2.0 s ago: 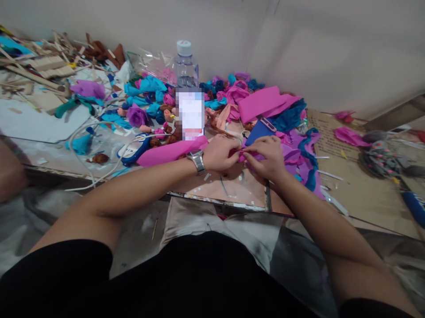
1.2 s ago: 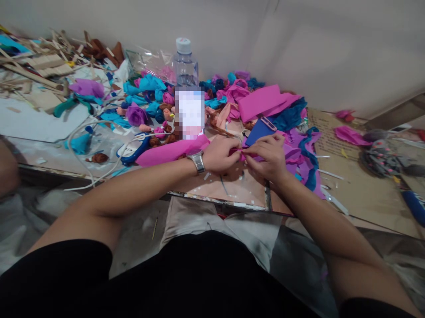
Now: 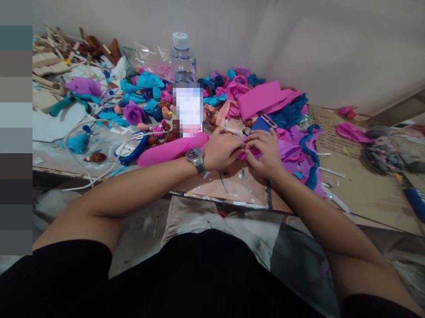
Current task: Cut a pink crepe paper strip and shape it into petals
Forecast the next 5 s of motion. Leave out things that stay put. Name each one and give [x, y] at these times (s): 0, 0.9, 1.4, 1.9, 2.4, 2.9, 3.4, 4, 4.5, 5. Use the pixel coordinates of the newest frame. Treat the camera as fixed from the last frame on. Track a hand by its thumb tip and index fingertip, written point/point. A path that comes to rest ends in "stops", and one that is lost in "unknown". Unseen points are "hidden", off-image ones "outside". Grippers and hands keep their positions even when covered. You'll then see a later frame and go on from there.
left hand: [244, 151]/[240, 152] [240, 150]/[240, 151] [238, 150]/[239, 152] [235, 148]/[239, 146] [238, 152]/[236, 153] [237, 151]/[237, 154] [241, 148]/[237, 153] stops

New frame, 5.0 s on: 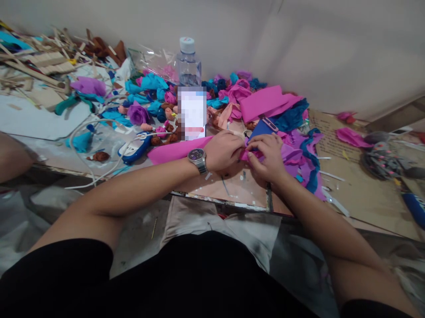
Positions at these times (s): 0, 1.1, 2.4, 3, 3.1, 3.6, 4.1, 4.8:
pink crepe paper strip: [182, 148] [243, 151] [181, 146] stops
left hand: [241, 150]/[243, 152] [234, 143]/[235, 143] [235, 145]/[234, 147] [238, 144]/[233, 146] [239, 145]/[233, 147] [239, 145]/[234, 147] [241, 150]/[238, 150] [242, 153]/[239, 154]
right hand: [247, 153]/[248, 152] [257, 149]/[258, 151] [245, 154]/[247, 148] [248, 153]/[249, 155] [245, 154]/[246, 152] [246, 155]/[247, 157] [249, 154]/[247, 150] [246, 154]/[246, 157]

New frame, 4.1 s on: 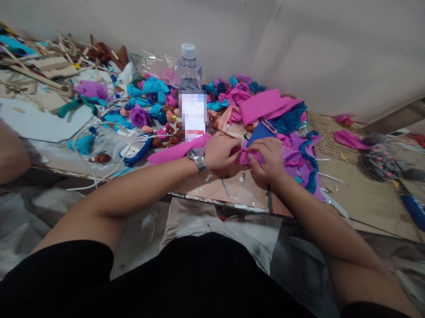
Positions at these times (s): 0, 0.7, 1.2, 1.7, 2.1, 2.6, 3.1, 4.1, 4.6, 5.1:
left hand: [240, 152]/[238, 152] [241, 155]/[239, 156] [235, 149]/[234, 149] [239, 153]/[239, 152] [238, 149]/[237, 150] [239, 157]/[235, 158] [241, 154]/[236, 159] [235, 145]/[235, 148] [236, 153]/[239, 153] [237, 154]/[238, 154]

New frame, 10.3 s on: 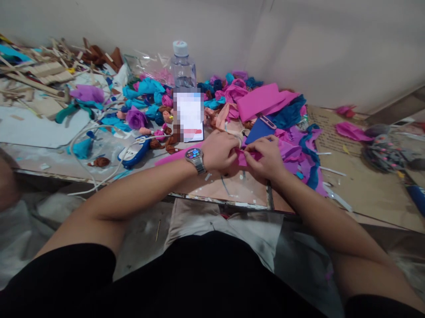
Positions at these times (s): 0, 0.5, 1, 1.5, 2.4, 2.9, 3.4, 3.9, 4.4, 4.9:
pink crepe paper strip: [179, 155] [243, 151] [247, 148] [254, 140] [247, 130] [248, 145] [246, 158] stops
left hand: [235, 152]/[235, 151] [231, 145]/[232, 145] [231, 142]/[235, 143] [230, 136]/[241, 124] [239, 149]/[243, 136] [239, 153]/[244, 134] [243, 153]/[241, 155] stops
right hand: [245, 153]/[245, 155] [259, 148]/[260, 149] [267, 142]/[268, 143] [278, 135]/[278, 138] [289, 129]/[289, 134] [259, 152]/[261, 152] [248, 156]/[247, 156] stops

